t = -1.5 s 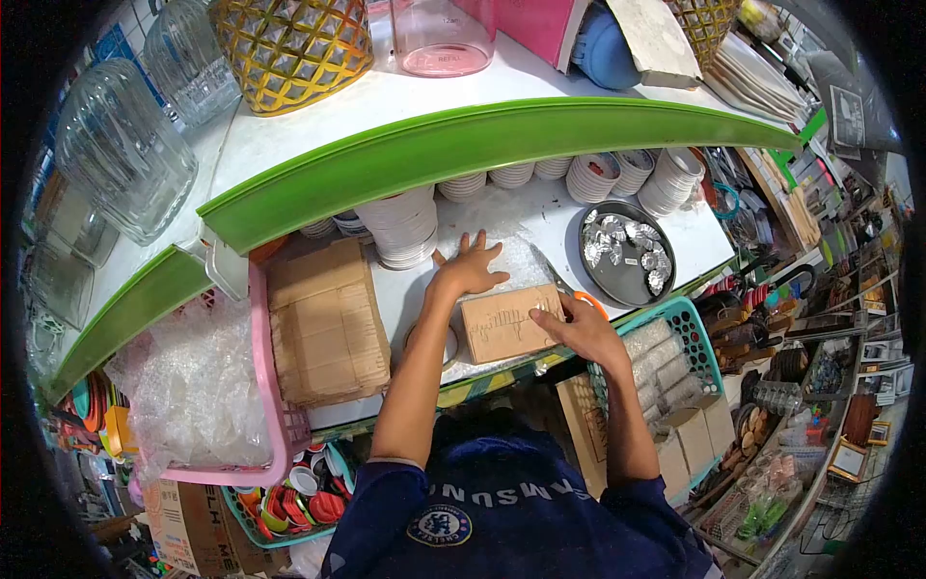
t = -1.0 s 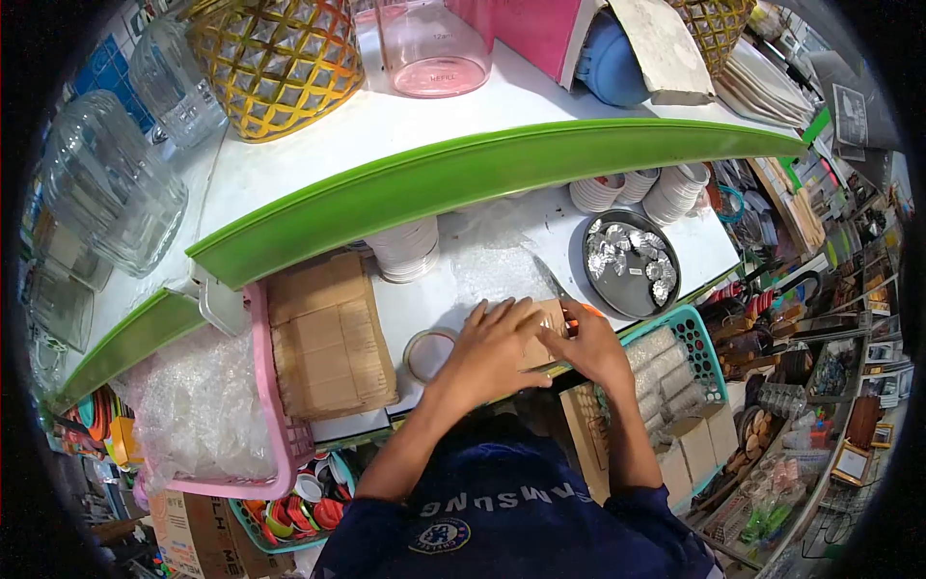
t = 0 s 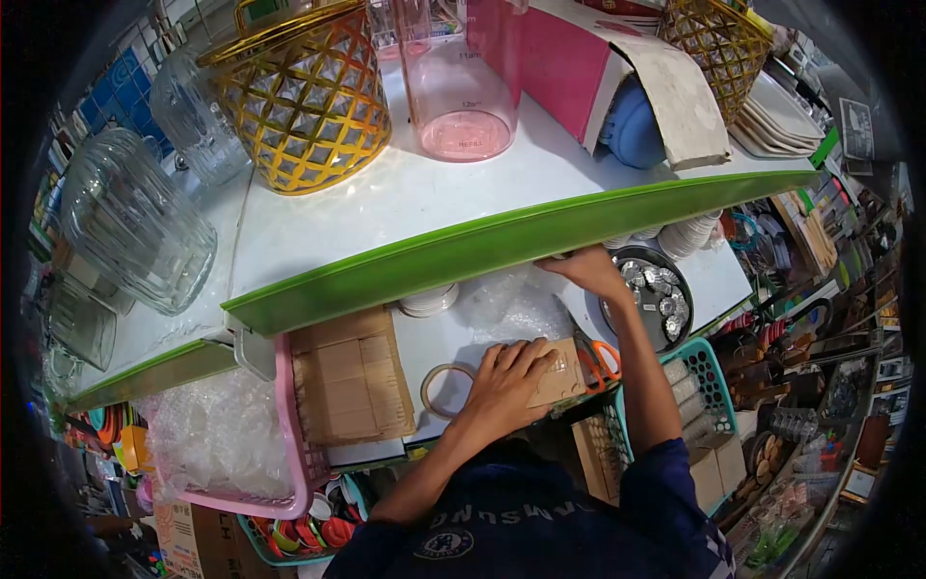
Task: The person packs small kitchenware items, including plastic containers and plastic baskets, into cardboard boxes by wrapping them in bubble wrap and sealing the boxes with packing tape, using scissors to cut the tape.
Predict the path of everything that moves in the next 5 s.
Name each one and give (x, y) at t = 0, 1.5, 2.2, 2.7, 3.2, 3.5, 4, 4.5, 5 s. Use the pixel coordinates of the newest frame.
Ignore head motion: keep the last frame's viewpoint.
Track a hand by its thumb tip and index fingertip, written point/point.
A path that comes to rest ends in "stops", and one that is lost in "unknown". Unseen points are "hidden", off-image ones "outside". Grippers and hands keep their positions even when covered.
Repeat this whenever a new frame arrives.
small brown cardboard box with printed lettering: (556, 371) (554, 371) (554, 371) (550, 370) (530, 374) stops
orange-handled scissors: (590, 352) (579, 333) (603, 338) stops
left hand: (545, 408)/(552, 351) (546, 407)/(552, 351) (545, 408)/(552, 350) (546, 408)/(543, 355) (498, 428)/(496, 412) (498, 430)/(500, 418) (501, 425)/(499, 417) (512, 429)/(512, 421) (508, 420)/(508, 415)
right hand: (541, 258)/(548, 235) (589, 367)/(591, 349) (599, 383)/(608, 349) (576, 396)/(573, 363) (559, 401)/(551, 364) (559, 404)/(552, 364) (562, 408)/(556, 364) (567, 400)/(556, 363) (563, 400)/(558, 362)

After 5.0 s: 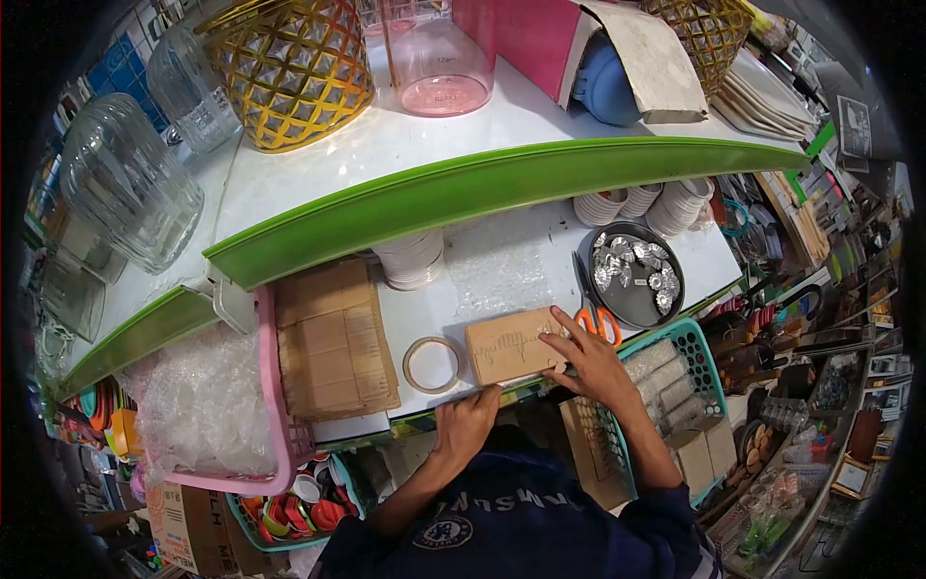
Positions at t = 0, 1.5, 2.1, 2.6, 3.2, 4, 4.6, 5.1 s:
left hand: (494, 394)/(494, 389) (502, 387)/(495, 352) (499, 381)/(495, 352) (498, 377)/(493, 342) (497, 384)/(488, 350) (499, 407)/(487, 354) (504, 376)/(489, 314) (499, 373)/(477, 310)
right hand: (549, 374)/(543, 334) (535, 373)/(543, 333) (532, 380)/(542, 332) (535, 374)/(543, 324) (538, 375)/(534, 326) (548, 404)/(540, 338) (546, 384)/(546, 323) (547, 380)/(542, 325)

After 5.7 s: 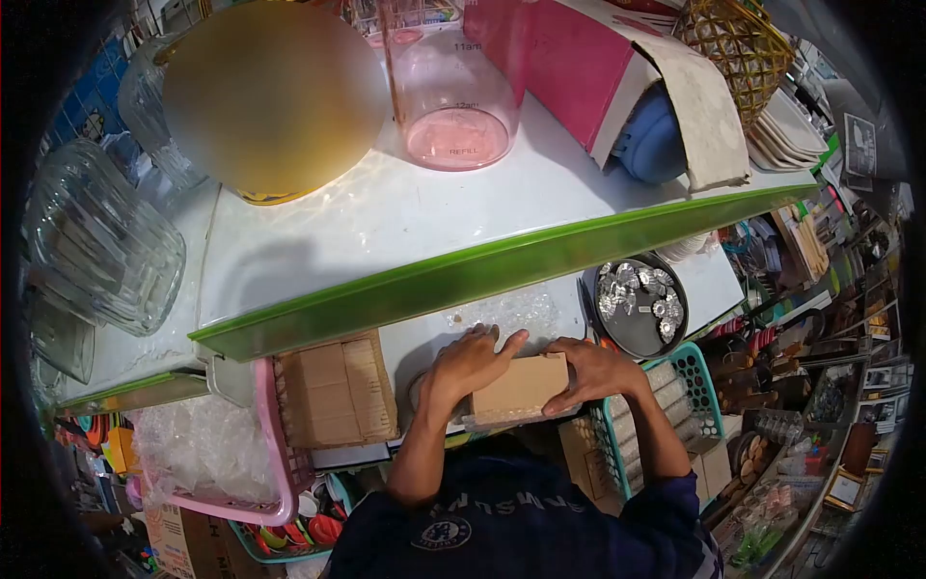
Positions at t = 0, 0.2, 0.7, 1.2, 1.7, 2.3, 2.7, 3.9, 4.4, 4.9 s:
small brown cardboard box with printed lettering: (521, 386) (521, 383) (518, 357) (514, 345) (520, 346) (530, 344) (523, 344) (525, 366) (533, 381) (535, 357)
clear bubble wrap sheet: (521, 316) (521, 316) (556, 388) (544, 371) (548, 362) (546, 353) (518, 340) (529, 359) (539, 370) (542, 352)
left hand: (521, 333)/(492, 335) (519, 330)/(490, 333) (552, 418)/(545, 373) (524, 407)/(545, 369) (519, 386)/(545, 348) (540, 378)/(541, 325) (542, 379)/(535, 329) (530, 401)/(530, 345) (531, 416)/(533, 359) (530, 393)/(510, 333)
right hand: (548, 415)/(546, 363) (549, 410)/(546, 360) (549, 385)/(535, 353) (541, 355)/(532, 350) (542, 335)/(527, 323) (537, 314)/(537, 310) (532, 365)/(523, 317) (559, 391)/(538, 328) (566, 408)/(546, 343) (561, 392)/(548, 324)

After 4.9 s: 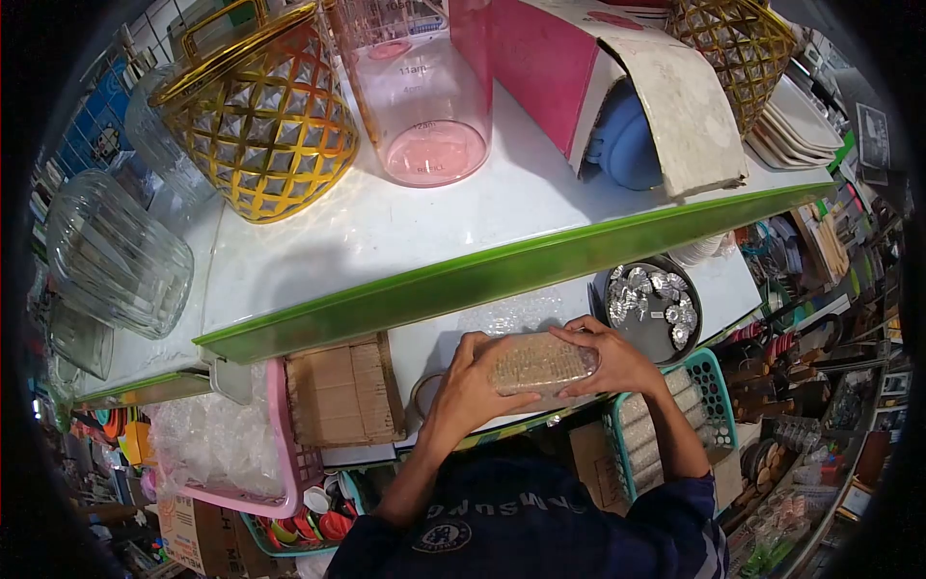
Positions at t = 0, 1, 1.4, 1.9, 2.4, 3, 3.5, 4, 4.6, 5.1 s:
small brown cardboard box with printed lettering: (538, 363) (534, 343) (531, 339) (527, 338) (528, 338) (528, 341) (525, 346) (518, 333) (519, 353) (517, 416)
clear bubble wrap sheet: (538, 360) (534, 340) (531, 336) (531, 333) (531, 333) (529, 340) (525, 346) (518, 333) (520, 354) (516, 418)
left hand: (533, 399)/(514, 339) (525, 327)/(479, 316) (521, 322)/(477, 319) (521, 321)/(475, 316) (521, 321)/(471, 312) (520, 321)/(472, 315) (522, 327)/(500, 301) (523, 377)/(518, 363) (523, 385)/(481, 354) (525, 453)/(467, 395)
right hand: (564, 400)/(553, 331) (553, 328)/(565, 328) (549, 324)/(567, 313) (513, 283)/(516, 253) (518, 294)/(518, 297) (533, 323)/(525, 306) (541, 379)/(527, 309) (532, 368)/(535, 302) (536, 349)/(541, 343) (548, 429)/(542, 395)

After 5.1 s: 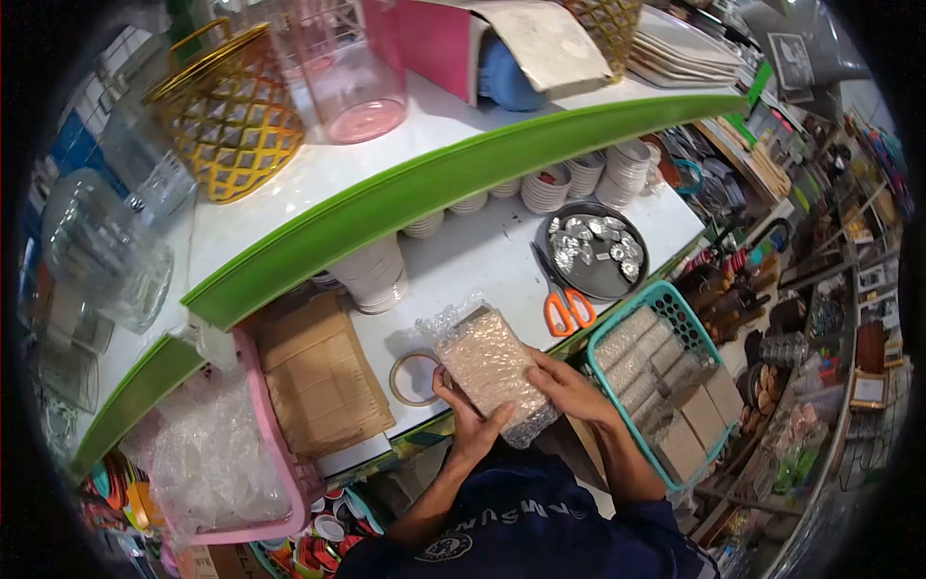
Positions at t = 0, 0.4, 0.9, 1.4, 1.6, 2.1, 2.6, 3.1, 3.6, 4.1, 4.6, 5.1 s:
small brown cardboard box with printed lettering: (492, 369) (527, 393) (612, 405) (668, 375) (657, 373) (646, 384) (641, 396) (647, 403) stops
clear bubble wrap sheet: (492, 371) (526, 394) (612, 410) (669, 378) (658, 376) (647, 386) (641, 396) (647, 403) stops
left hand: (510, 402)/(441, 363) (533, 427)/(476, 375) (608, 437)/(571, 380) (652, 402)/(636, 372) (650, 397)/(628, 363) (641, 413)/(627, 371) (638, 402)/(626, 364) (641, 405)/(634, 371) (638, 409)/(633, 377) (640, 411)/(636, 379) (637, 413)/(635, 376) (619, 391)/(620, 370)
right hand: (525, 371)/(510, 345) (554, 414)/(548, 376) (632, 423)/(625, 393) (689, 384)/(676, 371) (673, 375)/(661, 366) (657, 389)/(651, 371) (651, 403)/(640, 390) (657, 410)/(645, 399) (653, 413)/(645, 406) (650, 415)/(645, 406) (650, 410)/(645, 394) (655, 379)/(654, 363)

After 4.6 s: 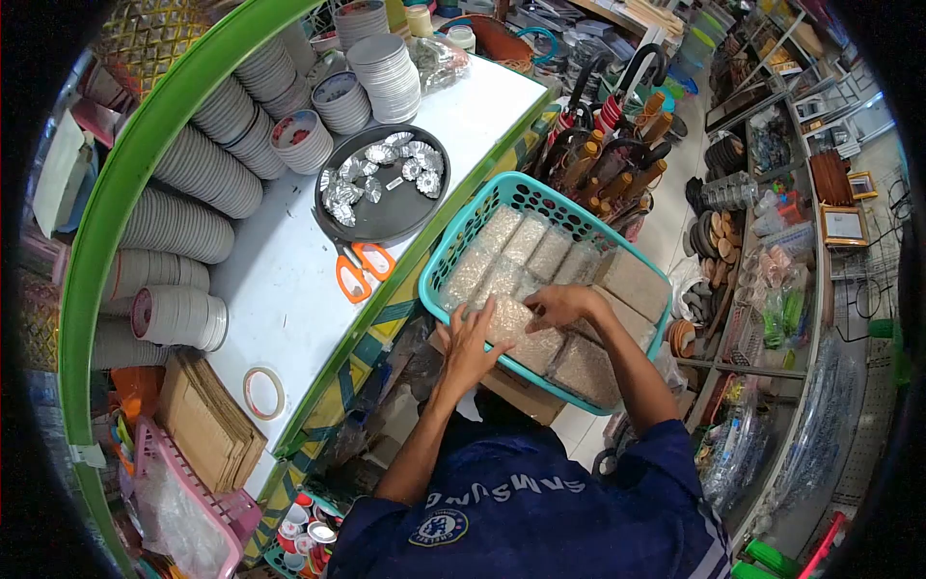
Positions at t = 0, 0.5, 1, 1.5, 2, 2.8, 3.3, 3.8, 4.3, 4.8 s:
plain brown folding cardboard carton: (210, 423) (210, 423) (210, 423) (210, 423) (210, 423) (272, 389) (283, 338) (289, 335) (281, 335) (294, 333)
left hand: (513, 345)/(494, 302) (464, 335)/(455, 309) (324, 393)/(309, 372) (265, 446)/(244, 432) (266, 446)/(248, 429) (307, 450)/(309, 444) (285, 414)/(278, 399) (258, 389)/(252, 380) (258, 396)/(247, 387) (264, 404)/(230, 383)
right hand: (532, 335)/(527, 314) (505, 307)/(502, 285) (371, 339)/(367, 335) (247, 417)/(241, 407) (229, 443)/(226, 409) (310, 402)/(301, 382) (312, 333)/(312, 303) (316, 338)/(315, 307) (293, 324)/(298, 283) (309, 322)/(314, 299)

